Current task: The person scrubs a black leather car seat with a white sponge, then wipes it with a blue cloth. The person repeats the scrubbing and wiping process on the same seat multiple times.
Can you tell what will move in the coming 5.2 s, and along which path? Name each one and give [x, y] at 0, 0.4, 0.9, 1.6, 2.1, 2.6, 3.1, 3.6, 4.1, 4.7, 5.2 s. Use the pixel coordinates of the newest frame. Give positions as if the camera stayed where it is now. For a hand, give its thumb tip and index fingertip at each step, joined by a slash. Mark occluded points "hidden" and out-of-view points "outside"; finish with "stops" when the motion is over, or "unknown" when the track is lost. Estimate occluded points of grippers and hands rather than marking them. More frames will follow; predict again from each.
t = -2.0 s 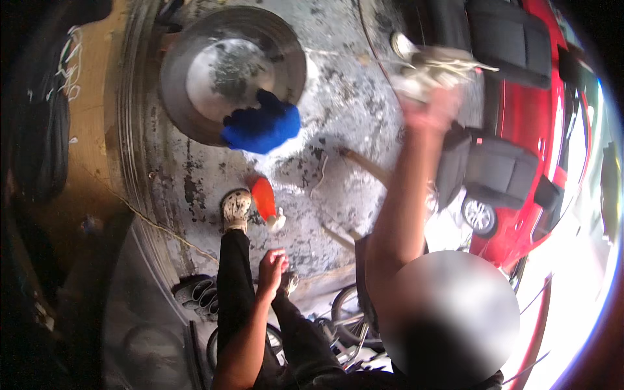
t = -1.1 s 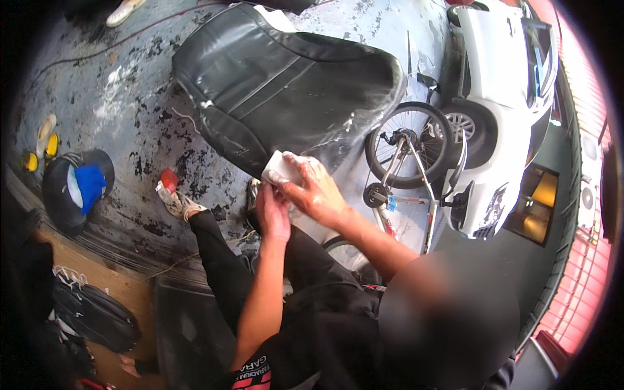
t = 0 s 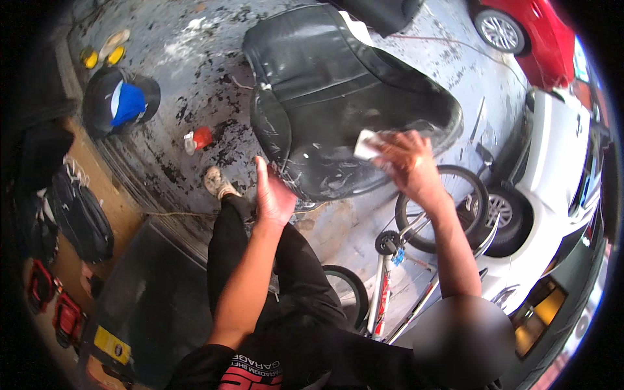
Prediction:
white sponge: [369, 145] [276, 122] [271, 96] [262, 43] [317, 28] [285, 23] [280, 28] [311, 39] [288, 27] [302, 62] [317, 18]
black leather car seat: [336, 105] [343, 105] [341, 104] [335, 110] [361, 126] [354, 128] [356, 123] [350, 125] [355, 140] [354, 139] [332, 139]
left hand: [257, 157]/[287, 144] [272, 156]/[292, 147] [275, 151]/[297, 146] [273, 147]/[268, 146] [290, 45]/[266, 38] [293, 62]/[275, 48] [292, 63]/[277, 46] [294, 60]/[275, 47] [278, 26]/[278, 32] [274, 25]/[274, 32] [267, 31]/[252, 21]
right hand: [383, 160]/[373, 141] [290, 130]/[278, 126] [275, 104]/[269, 99] [266, 53]/[259, 47] [312, 38]/[311, 25] [288, 30]/[287, 23] [289, 34]/[288, 26] [313, 53]/[310, 37] [287, 42]/[285, 28] [308, 72]/[300, 53] [315, 26]/[312, 21]

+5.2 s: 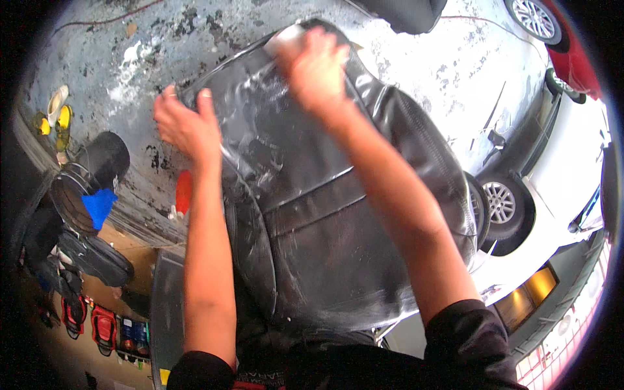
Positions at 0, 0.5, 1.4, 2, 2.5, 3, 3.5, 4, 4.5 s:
white sponge: [287, 42] [297, 34] [303, 69] [250, 95] [243, 157] [244, 214] [294, 199] [371, 154] [366, 191]
black leather car seat: [324, 190] [319, 188] [309, 193] [315, 188] [326, 199] [331, 202] [331, 202] [321, 203] [347, 223]
left hand: [208, 91]/[178, 85] [279, 98]/[264, 70] [272, 67]/[262, 50] [274, 59]/[248, 44] [284, 70]/[297, 42] [294, 83]/[297, 41] [292, 82]/[292, 41] [295, 81]/[295, 38] [332, 108]/[317, 82]
right hand: [285, 61]/[278, 47] [306, 41]/[307, 36] [303, 92]/[294, 68] [253, 126]/[253, 108] [259, 165]/[255, 151] [269, 213]/[265, 201] [319, 208]/[313, 191] [357, 179]/[363, 164] [380, 197]/[362, 174]

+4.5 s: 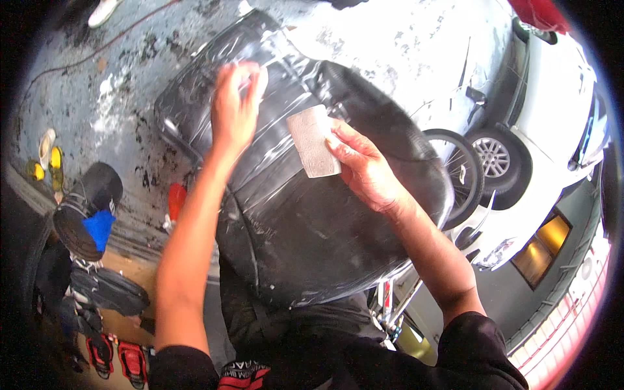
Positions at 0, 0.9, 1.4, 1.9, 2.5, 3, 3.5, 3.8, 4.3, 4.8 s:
white sponge: [314, 141] [311, 71] [312, 84] [346, 78] [353, 95] [356, 103] [380, 120] [398, 141] [424, 166] [405, 138]
black leather car seat: [302, 175] [333, 168] [337, 161] [348, 153] [348, 158] [348, 159] [346, 157] [347, 156] [349, 162] [349, 173]
left hand: [270, 79]/[255, 63] [315, 91]/[313, 66] [306, 100]/[311, 76] [350, 93]/[349, 75] [352, 93]/[353, 85] [354, 97]/[350, 87] [374, 128]/[378, 108] [392, 149]/[396, 129] [417, 167]/[422, 154] [404, 146]/[404, 134]
right hand: [326, 143]/[308, 128] [370, 98]/[358, 103] [375, 92]/[360, 100] [383, 112]/[375, 106] [374, 125]/[364, 106] [375, 122]/[365, 113] [381, 117]/[375, 119] [384, 112]/[377, 115] [377, 105]/[376, 111] [381, 93]/[374, 107]

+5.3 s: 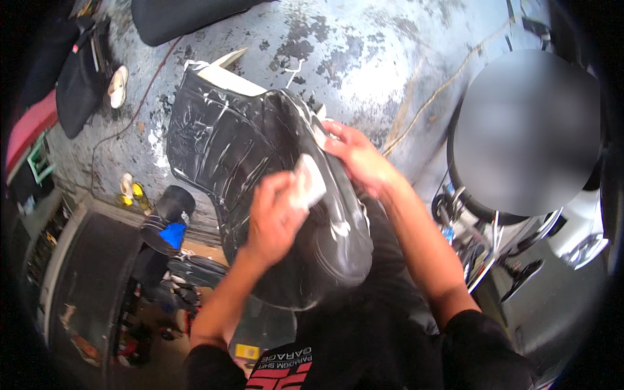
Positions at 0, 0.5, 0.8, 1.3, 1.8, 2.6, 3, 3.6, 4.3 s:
white sponge: [309, 181] [284, 108] [224, 120] [243, 105] [310, 161] [292, 244] [322, 269] [341, 249] [352, 233]
black leather car seat: [268, 180] [267, 189] [268, 188] [268, 190] [271, 196] [289, 197] [296, 181] [275, 213] [321, 258]
left hand: [301, 203]/[300, 178] [303, 137]/[299, 123] [260, 115]/[243, 110] [252, 121]/[240, 101] [313, 185]/[305, 163] [289, 256]/[289, 237] [312, 280]/[312, 265] [328, 265]/[328, 250] [338, 256]/[347, 234]
right hand: [322, 139]/[312, 127] [329, 136]/[315, 124] [334, 134]/[325, 120] [330, 131]/[320, 120] [325, 122]/[316, 116] [343, 98]/[336, 89] [355, 91]/[348, 80] [392, 194]/[372, 185] [358, 265]/[342, 242]

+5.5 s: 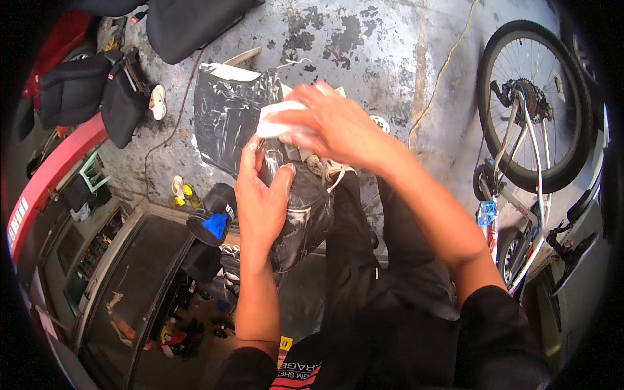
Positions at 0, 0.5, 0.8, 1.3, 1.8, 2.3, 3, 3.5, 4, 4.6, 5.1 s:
white sponge: [279, 120] [289, 98] [287, 100] [285, 83] [292, 120] [288, 103] [287, 109] [281, 84] [276, 77] [298, 114] [298, 132]
black leather car seat: [268, 161] [266, 148] [268, 141] [271, 138] [266, 138] [270, 142] [270, 145] [265, 140] [257, 120] [257, 130] [265, 164]
left hand: [285, 168]/[266, 134] [287, 171]/[269, 137] [287, 173]/[267, 135] [286, 178]/[267, 136] [286, 177]/[266, 134] [286, 176]/[268, 133] [287, 174]/[267, 132] [289, 173]/[269, 133] [296, 185]/[270, 144] [277, 157]/[265, 133] [284, 101]/[277, 83]
right hand: [291, 136]/[274, 120] [297, 113]/[284, 103] [297, 119]/[282, 106] [292, 94]/[279, 88] [298, 138]/[284, 125] [298, 116]/[284, 107] [298, 123]/[283, 115] [286, 96]/[275, 88] [281, 81]/[272, 76] [307, 129]/[291, 118] [309, 147]/[294, 133]

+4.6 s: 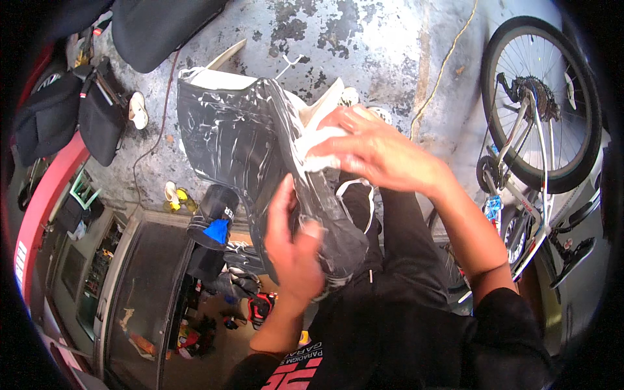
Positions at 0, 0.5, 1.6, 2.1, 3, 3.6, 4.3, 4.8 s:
white sponge: [320, 148] [324, 175] [363, 256] [340, 250] [319, 257] [322, 219] [310, 170] [305, 126]
black leather car seat: [273, 175] [277, 194] [274, 198] [276, 190] [297, 189] [261, 243] [274, 229] [278, 214]
left hand: [305, 213]/[280, 174] [293, 121]/[279, 94] [282, 112]/[273, 87] [286, 98]/[278, 80] [263, 243]/[254, 231] [282, 281]/[284, 271] [305, 280]/[311, 275] [310, 275]/[319, 271]
right hand: [333, 168]/[312, 153] [338, 192]/[319, 176] [366, 276]/[356, 259] [334, 260]/[314, 258] [340, 268]/[315, 263] [340, 236]/[319, 214] [326, 187]/[323, 170] [315, 141]/[306, 123]

